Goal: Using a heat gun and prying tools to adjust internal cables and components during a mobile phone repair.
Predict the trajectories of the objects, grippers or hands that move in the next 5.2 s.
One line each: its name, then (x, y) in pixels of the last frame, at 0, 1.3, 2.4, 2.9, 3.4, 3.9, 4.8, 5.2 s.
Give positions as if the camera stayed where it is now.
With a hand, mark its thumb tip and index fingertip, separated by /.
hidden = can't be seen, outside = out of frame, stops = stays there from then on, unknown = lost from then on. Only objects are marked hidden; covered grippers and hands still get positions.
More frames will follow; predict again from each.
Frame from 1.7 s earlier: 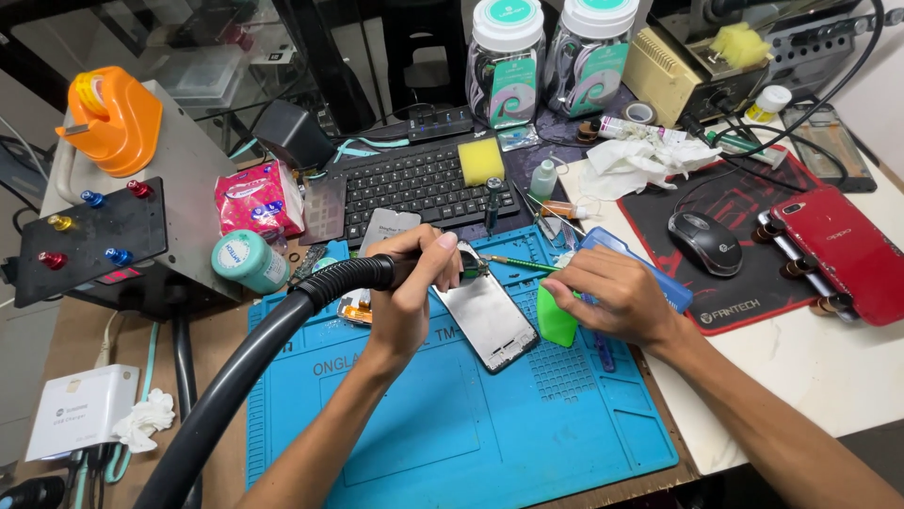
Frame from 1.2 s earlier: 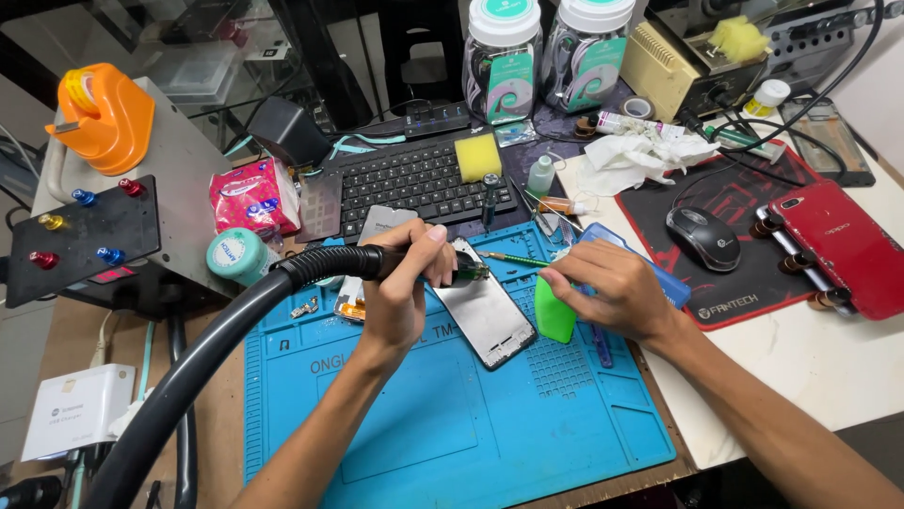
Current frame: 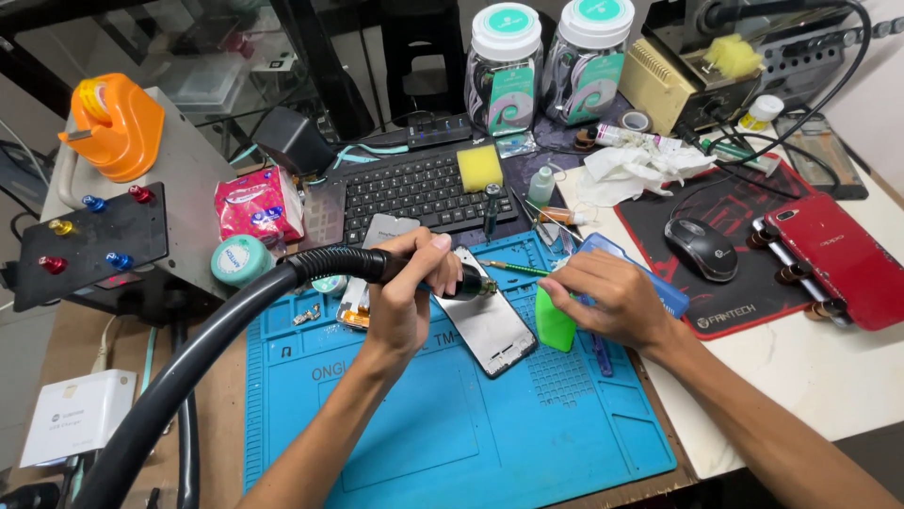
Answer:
black hot air gun with hose: (397, 267) (393, 266) (377, 261) (377, 265) (386, 267) (384, 266) (383, 265) (390, 266)
left hand: (448, 236)/(435, 287) (440, 231)/(429, 281) (415, 220)/(411, 269) (420, 225)/(418, 275) (431, 231)/(425, 281) (426, 229)/(420, 278) (428, 227)/(422, 278) (436, 230)/(427, 281)

